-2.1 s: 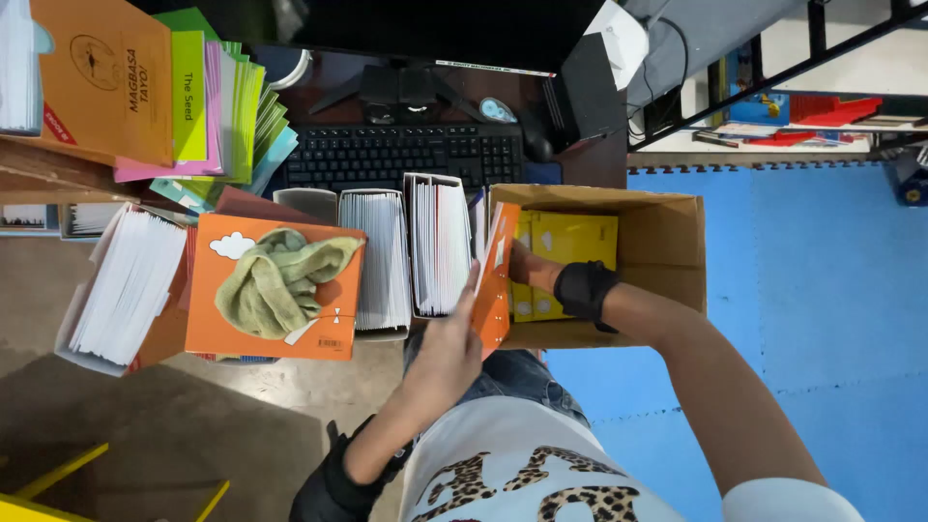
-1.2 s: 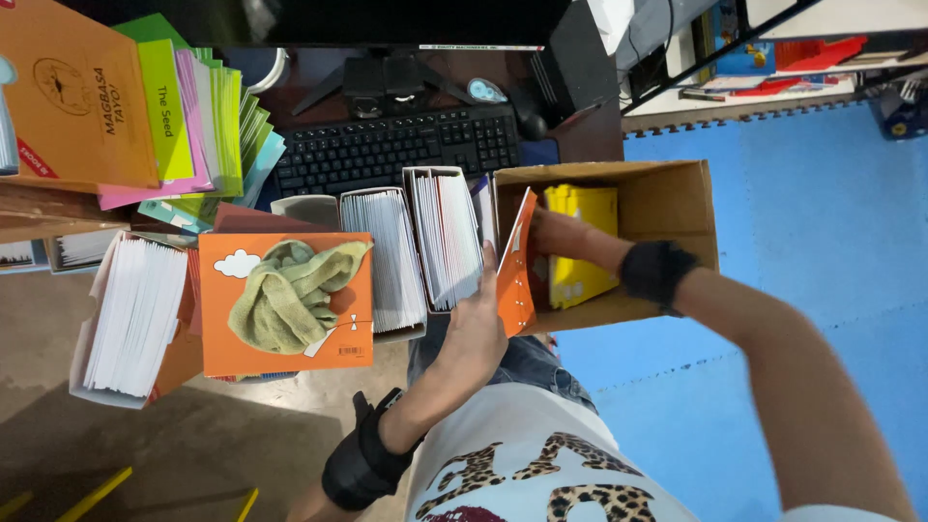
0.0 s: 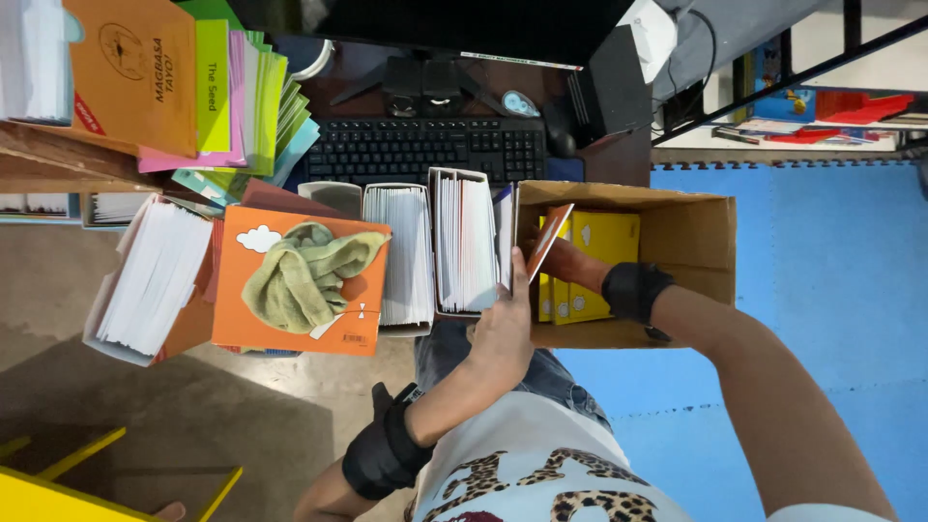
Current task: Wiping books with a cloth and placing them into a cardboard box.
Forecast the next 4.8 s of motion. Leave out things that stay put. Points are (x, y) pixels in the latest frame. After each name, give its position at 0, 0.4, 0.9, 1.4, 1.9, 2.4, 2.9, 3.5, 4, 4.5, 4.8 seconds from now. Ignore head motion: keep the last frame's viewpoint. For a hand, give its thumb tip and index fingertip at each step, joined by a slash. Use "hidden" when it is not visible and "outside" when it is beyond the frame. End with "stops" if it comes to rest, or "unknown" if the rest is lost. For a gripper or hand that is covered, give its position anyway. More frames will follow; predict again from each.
orange kite book: (545, 246) (547, 241) (539, 248) (543, 266) (637, 269) (651, 287) (596, 278) (651, 312) (631, 308) (654, 308) (636, 304)
stack of yellow and orange books: (589, 264) (604, 265) (652, 269) (658, 276) (660, 277) (649, 289) (677, 310) (692, 327) (656, 316) (687, 312) (668, 308)
left hand: (519, 337)/(509, 250) (518, 331)/(511, 243) (509, 319)/(504, 246) (517, 337)/(505, 258) (596, 307)/(589, 286) (594, 279)/(593, 273) (586, 246)/(582, 242) (625, 278)/(645, 270) (613, 254)/(615, 237) (623, 263)/(617, 232) (635, 275)/(619, 239)
right hand: (545, 259)/(531, 252) (584, 267)/(572, 255) (669, 288)/(665, 258) (656, 280)/(694, 243) (631, 276)/(671, 239) (632, 269)/(652, 237) (655, 303)/(663, 253) (652, 312)/(665, 289) (624, 322)/(648, 294) (668, 326)/(711, 287) (682, 341)/(714, 304)

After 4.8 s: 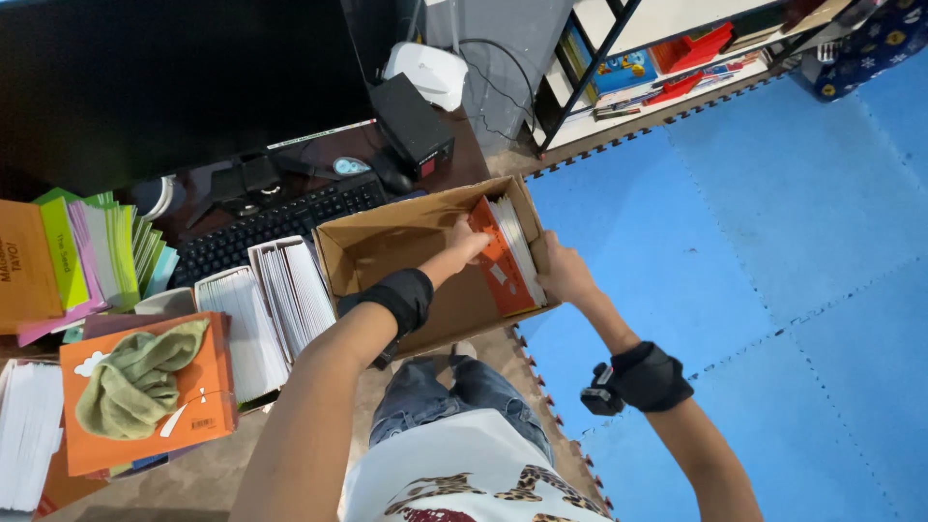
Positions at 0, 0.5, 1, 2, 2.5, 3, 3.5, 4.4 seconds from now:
green cloth: (135, 380) (135, 380) (135, 380) (135, 380) (135, 380) (135, 380) (177, 366) (212, 369)
orange kite book: (497, 261) (495, 259) (493, 256) (486, 239) (478, 252) (437, 288) stops
orange kite book: (145, 393) (145, 393) (145, 393) (145, 393) (145, 393) (145, 393) (145, 393) (193, 383)
stack of yellow and orange books: (516, 252) (513, 250) (511, 247) (502, 231) (486, 257) stops
left hand: (491, 237)/(472, 213) (532, 276)/(484, 231) (526, 264)/(476, 227) (525, 279)/(487, 231) (457, 279)/(442, 225) (220, 351)/(194, 314) (165, 399)/(139, 374) (190, 391)/(141, 383)
right hand: (536, 276)/(548, 232) (538, 296)/(544, 228) (541, 292)/(542, 215) (546, 275)/(534, 207) (518, 287)/(528, 205) (477, 288)/(492, 209) (177, 431)/(123, 377) (207, 401)/(181, 372)

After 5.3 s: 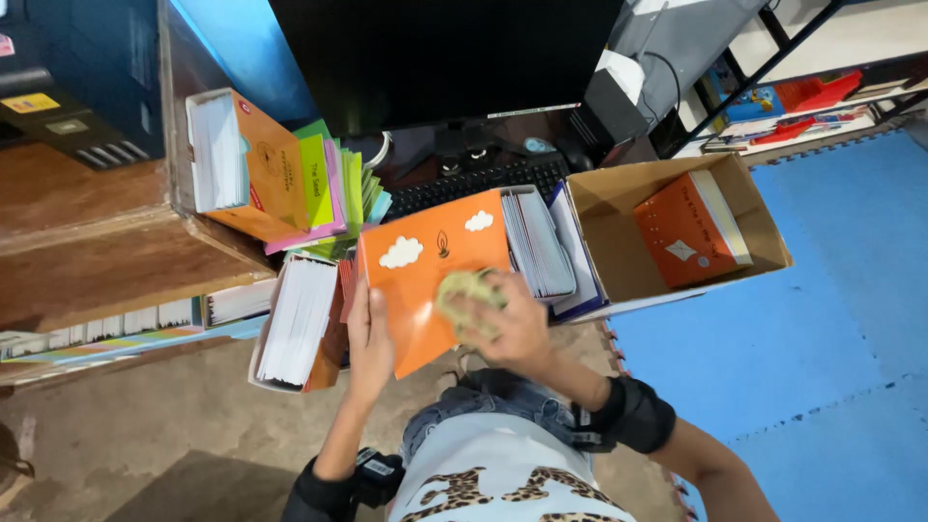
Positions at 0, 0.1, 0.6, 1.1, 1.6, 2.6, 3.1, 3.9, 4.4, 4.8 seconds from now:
green cloth: (468, 303) (490, 270) (489, 258) (570, 270) (469, 273) (658, 231) (765, 203) (667, 241) (678, 251) (674, 255)
orange kite book: (435, 278) (447, 295) (453, 275) (469, 273) (465, 301) (558, 254) (761, 208) (669, 240) (667, 228) (668, 230)
left hand: (387, 292)/(389, 267) (399, 298)/(401, 265) (411, 307)/(416, 273) (432, 329)/(402, 263) (452, 338)/(448, 304) (493, 289)/(489, 249) (742, 154)/(695, 160) (643, 217)/(637, 217) (660, 203)/(641, 209) (658, 205)/(641, 209)
right hand: (465, 324)/(458, 291) (476, 295)/(477, 261) (475, 290)/(486, 249) (532, 277)/(539, 225) (446, 311)/(460, 266) (630, 256)/(666, 212) (767, 214)/(779, 187) (680, 253)/(695, 230) (691, 271)/(705, 237) (698, 283)/(705, 241)

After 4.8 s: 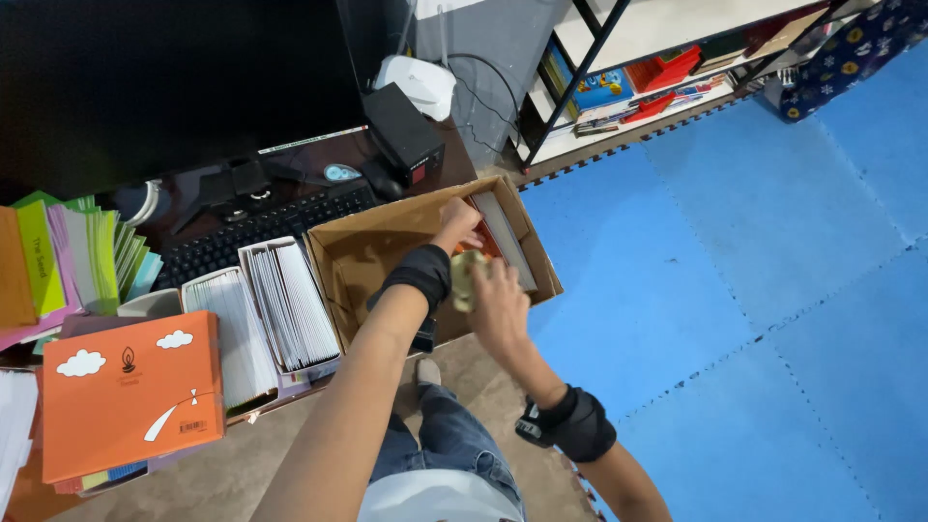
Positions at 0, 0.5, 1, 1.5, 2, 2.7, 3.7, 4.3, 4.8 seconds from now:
green cloth: (465, 278) (437, 291) (307, 322) (204, 347) (50, 419) (68, 344) (14, 452) (50, 342) (41, 349)
orange kite book: (132, 396) (132, 396) (152, 364) (100, 398) outside outside outside outside outside
left hand: (481, 214)/(471, 218) (465, 200)/(451, 208) (157, 348)/(86, 334) (66, 414)/(53, 385) outside outside/(24, 372) outside (28, 449)/(10, 390) (20, 468)/(2, 408)
right hand: (478, 310)/(477, 266) (450, 325)/(440, 284) (316, 346)/(300, 303) (204, 370)/(200, 328) (80, 431)/(14, 407) (69, 382)/(48, 337) (36, 470)/outside (57, 365)/(19, 316) (45, 381)/outside

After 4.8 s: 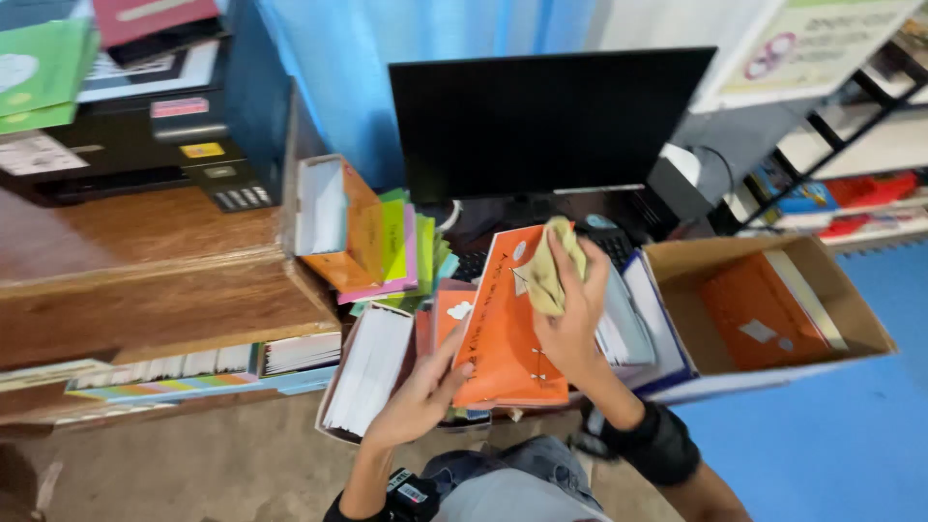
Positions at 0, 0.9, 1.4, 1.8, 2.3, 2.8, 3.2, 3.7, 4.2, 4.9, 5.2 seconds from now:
green cloth: (551, 265) (509, 333) (812, 227) outside (872, 294) (810, 327) (804, 327) (799, 339) (803, 342) (795, 345) (785, 344)
orange kite book: (510, 316) (564, 285) (823, 253) outside (922, 217) (811, 265) (815, 255) (708, 296) (717, 297) (735, 290) (738, 296)
left hand: (469, 367)/(465, 316) (471, 355)/(483, 315) (582, 301)/(611, 272) (787, 167)/(740, 161) (815, 206)/(794, 228) (715, 250)/(711, 270) (732, 268)/(730, 284) (683, 296)/(682, 301) (694, 291)/(685, 296) (719, 290)/(701, 289) (711, 285)/(702, 288)
right hand: (526, 295)/(535, 250) (490, 354)/(499, 318) (787, 250)/(824, 188) (916, 249)/outside (835, 294)/(858, 265) (790, 337)/(803, 305) (794, 338)/(799, 307) (789, 353)/(800, 323) (795, 357)/(801, 324) (783, 360)/(795, 325) (776, 362)/(785, 326)

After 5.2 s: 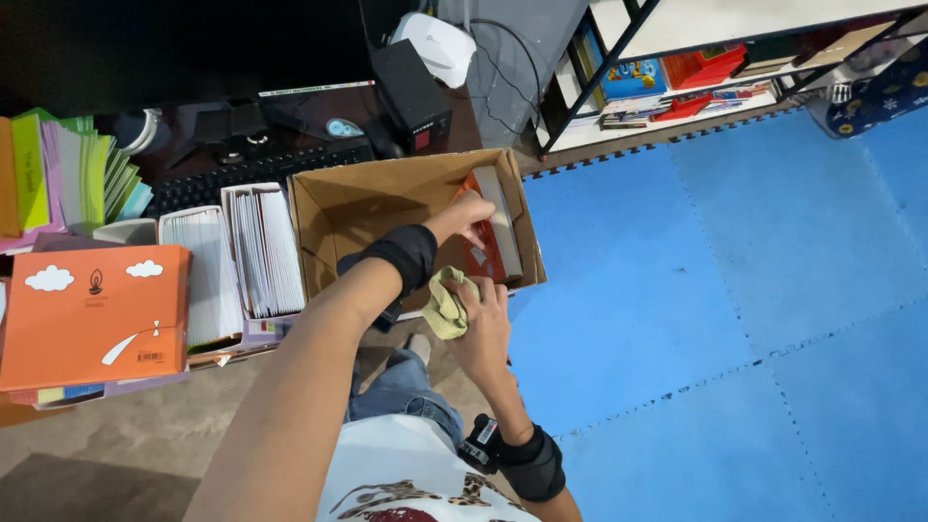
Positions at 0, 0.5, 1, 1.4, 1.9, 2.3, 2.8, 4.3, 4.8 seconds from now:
green cloth: (448, 302) (458, 303) (386, 317) (252, 302) (120, 248) (118, 246) (132, 260) (127, 270) (41, 290)
orange kite book: (480, 232) (461, 234) stops
orange kite book: (94, 316) (94, 316) (94, 316) (121, 297) outside outside outside outside outside
left hand: (490, 213)/(488, 215) (458, 193)/(454, 191) (172, 231)/(153, 214) (114, 318)/(49, 301) (74, 302)/(78, 257) outside/(27, 264) outside/(28, 273) (39, 341)/(32, 280) (32, 346)/(27, 288)
right hand: (440, 320)/(447, 284) (440, 317)/(458, 281) (375, 329)/(379, 292) (253, 321)/(240, 279) (113, 285)/(127, 234) (113, 285)/(109, 249) (123, 292)/(131, 257) (130, 293)/(106, 243) (65, 335)/outside

